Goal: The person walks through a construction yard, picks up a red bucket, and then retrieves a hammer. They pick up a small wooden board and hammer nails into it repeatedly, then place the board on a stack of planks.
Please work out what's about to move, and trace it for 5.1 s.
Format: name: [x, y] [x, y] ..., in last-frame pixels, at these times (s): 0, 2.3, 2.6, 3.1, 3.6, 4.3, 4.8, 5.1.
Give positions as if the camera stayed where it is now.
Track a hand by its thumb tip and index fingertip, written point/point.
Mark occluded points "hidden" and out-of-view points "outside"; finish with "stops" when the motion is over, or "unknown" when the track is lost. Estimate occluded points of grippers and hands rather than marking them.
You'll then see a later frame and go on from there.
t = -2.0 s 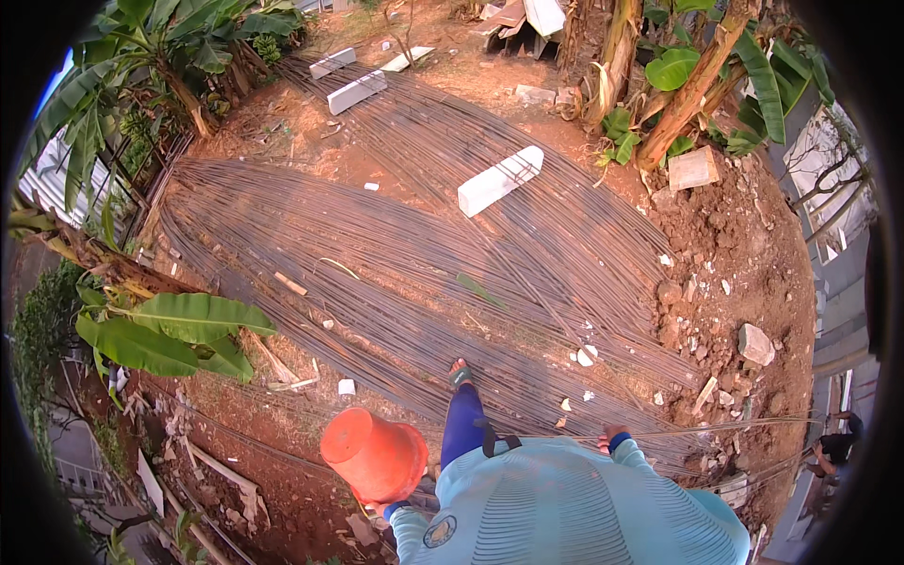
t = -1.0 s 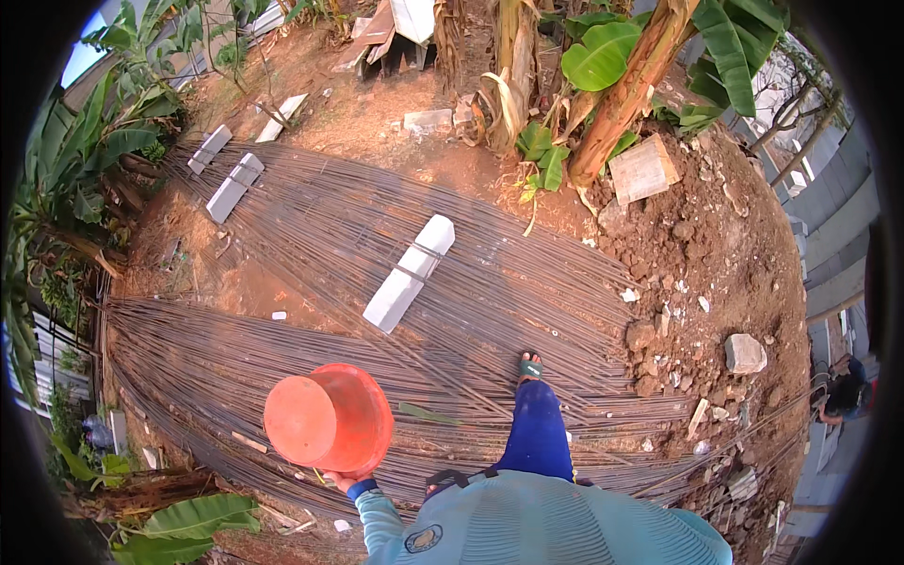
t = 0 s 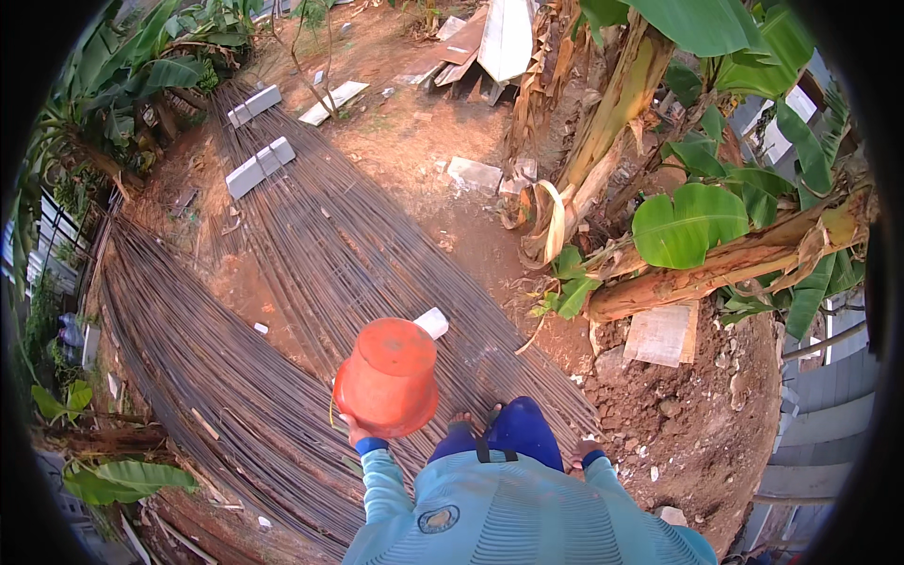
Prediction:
red plastic bucket: [387, 377] [454, 109] [452, 125] [450, 144] stops
left hand: [341, 411]/[357, 405] [392, 119]/[383, 130] [378, 105]/[376, 115] [350, 97]/[350, 105] [361, 76]/[353, 81] [337, 100]/[336, 98] [337, 105]/[336, 104] [336, 106]/[335, 106]
right hand: [577, 442]/[570, 446] [452, 96]/[452, 99] [460, 114]/[459, 116] [458, 145]/[459, 151] [407, 77]/[408, 80] [418, 71]/[430, 71] [428, 71]/[439, 71] [427, 71]/[438, 71]

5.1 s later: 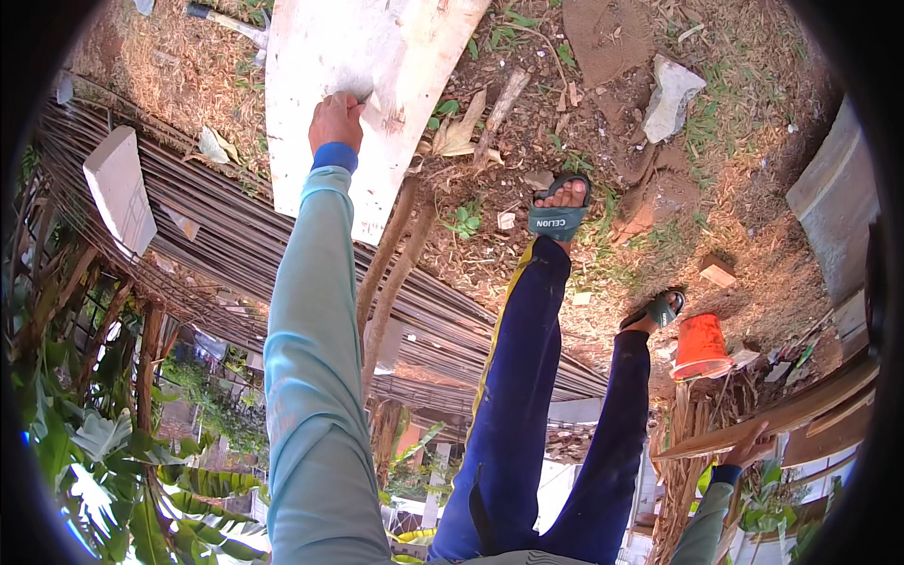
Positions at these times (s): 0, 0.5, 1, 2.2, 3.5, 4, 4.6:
bunch of nails: [359, 102] [359, 100] [384, 102] [680, 435] hidden hidden hidden
left hand: [359, 106]/[352, 104] [363, 110]/[356, 111] [381, 114]/[370, 118] [672, 483]/[683, 473] [698, 463]/[700, 455] [747, 461]/[750, 446] [806, 405]/[799, 392]
right hand: [765, 422]/[771, 428] [761, 421]/[773, 430] [757, 418]/[770, 429] [689, 430]/[688, 429] [643, 445]/[641, 447] [685, 463]/[683, 458] [772, 442]/[774, 431]

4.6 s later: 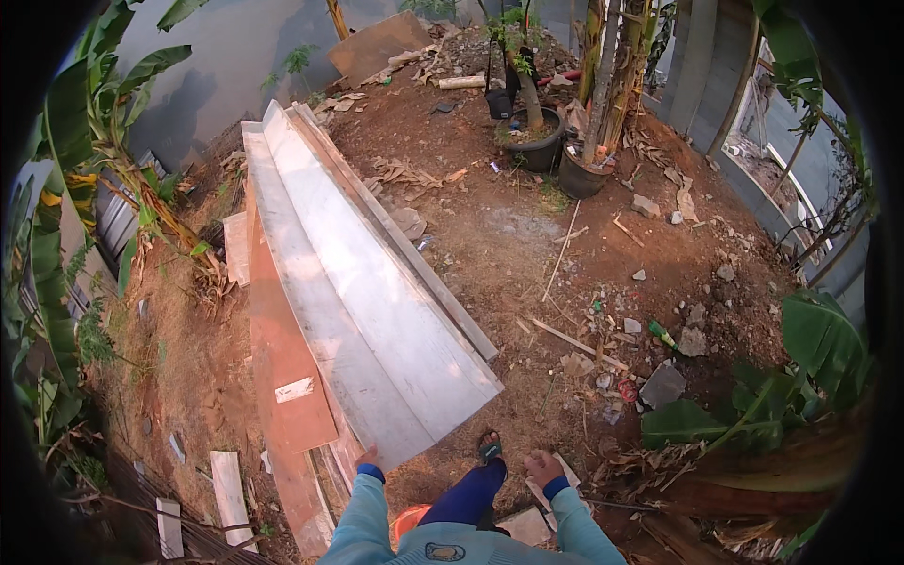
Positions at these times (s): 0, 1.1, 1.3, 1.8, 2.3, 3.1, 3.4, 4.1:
long white-faced wooden formwork panel: [353, 290] [376, 253] [396, 247] [415, 239] [437, 240] [434, 247] [443, 240] [453, 228]
left hand: [377, 442]/[379, 449] [399, 434]/[392, 449] [436, 404]/[430, 421] [499, 369]/[494, 385] [511, 369]/[503, 377] [490, 388]/[500, 389] [498, 371]/[513, 373] [465, 307]/[464, 315]
right hand: [528, 461]/[536, 455] [522, 366]/[525, 377] [553, 319]/[556, 337] [563, 319]/[567, 326] [493, 345]/[493, 346] [514, 345]/[507, 336] [534, 323]/[527, 317] [536, 330]/[529, 319]

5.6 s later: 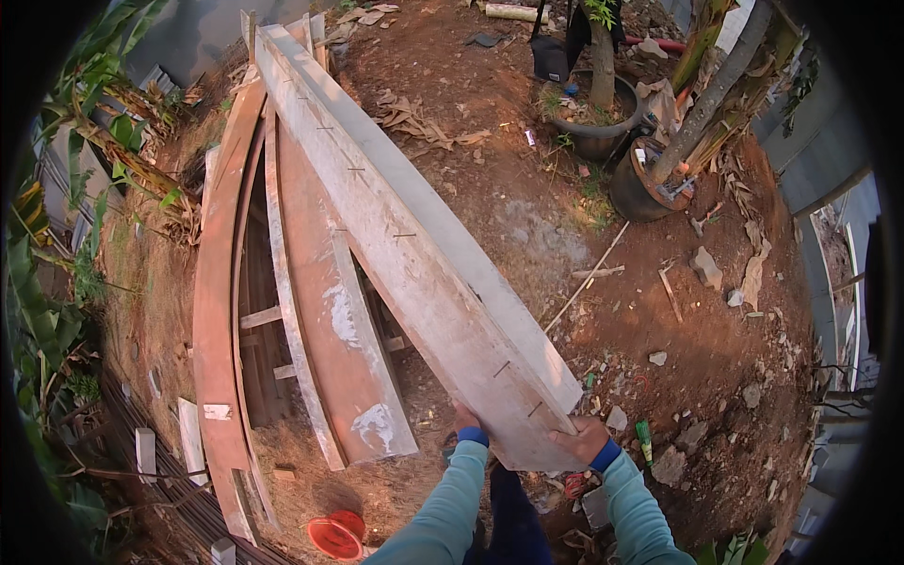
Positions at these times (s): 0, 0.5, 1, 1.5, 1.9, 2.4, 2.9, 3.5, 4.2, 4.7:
long white-faced wooden formwork panel: [410, 254] [438, 229] [439, 218] [468, 241] [487, 229] stops
left hand: [451, 399]/[467, 408] [489, 386]/[499, 400] [507, 381]/[506, 393] [527, 369]/[524, 374] [535, 411]/[533, 404] [481, 450]/[486, 452] [408, 462]/[406, 451] [403, 491]/[408, 465] [406, 510]/[416, 492] [404, 507]/[410, 487]
right hand: [554, 438]/[554, 426] [615, 387]/[631, 371] [622, 360]/[637, 354] [607, 358]/[615, 351] [593, 492]/[590, 493] [539, 532]/[533, 532] outside outside outside outside

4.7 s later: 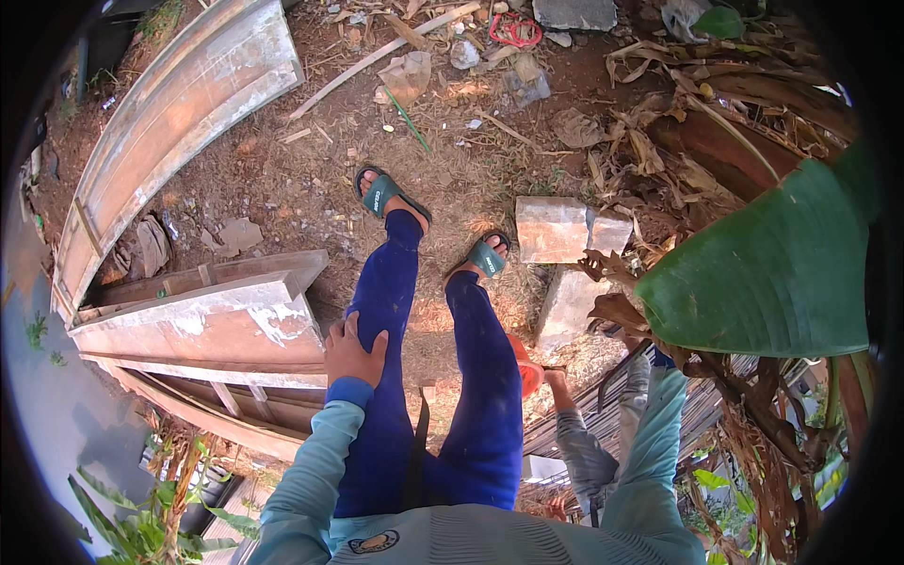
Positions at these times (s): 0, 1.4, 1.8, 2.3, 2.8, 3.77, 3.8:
dark steel pry bar: [621, 367] [270, 48] outside outside [161, 52] [122, 376] [120, 375]
left hand: [381, 335]/[353, 313] [321, 283]/[339, 280] [384, 237]/[415, 215] [401, 195]/[419, 179] [356, 271]/[364, 258] [429, 235]/[451, 228] [436, 237]/[456, 234]
right hand: [692, 290]/[679, 287] [368, 7]/[352, 25] unknown

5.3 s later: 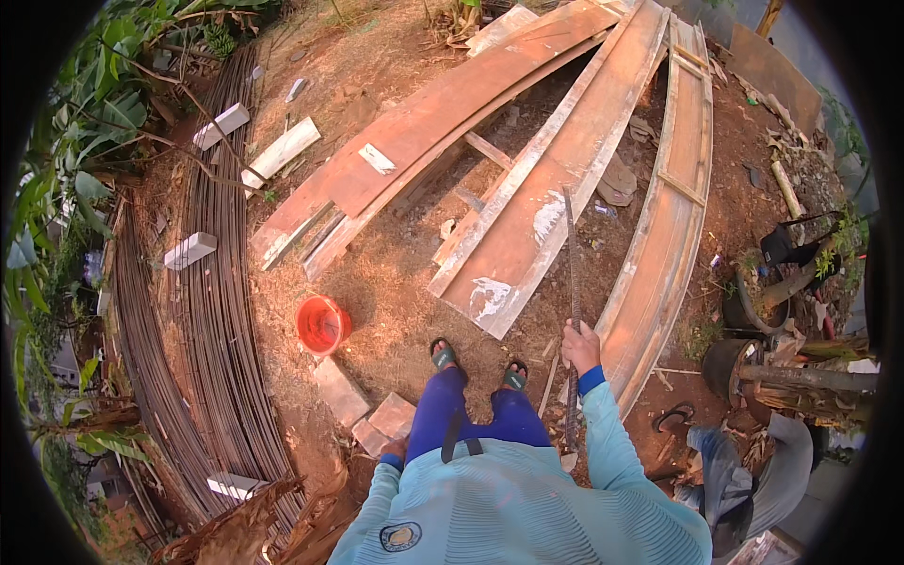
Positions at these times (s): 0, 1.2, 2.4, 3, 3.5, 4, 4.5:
left hand: [409, 443]/[404, 443] [294, 393]/[300, 396] [197, 310]/[203, 313] [209, 276]/[212, 281] [220, 227]/[224, 231] [232, 203]/[234, 203] [248, 166]/[251, 169]
right hand: [566, 326]/[567, 324] [415, 331]/[418, 328] [291, 316]/[288, 319] [289, 309]/[288, 311] [287, 282]/[285, 280] [273, 272]/[274, 272] [269, 179]/[269, 182]

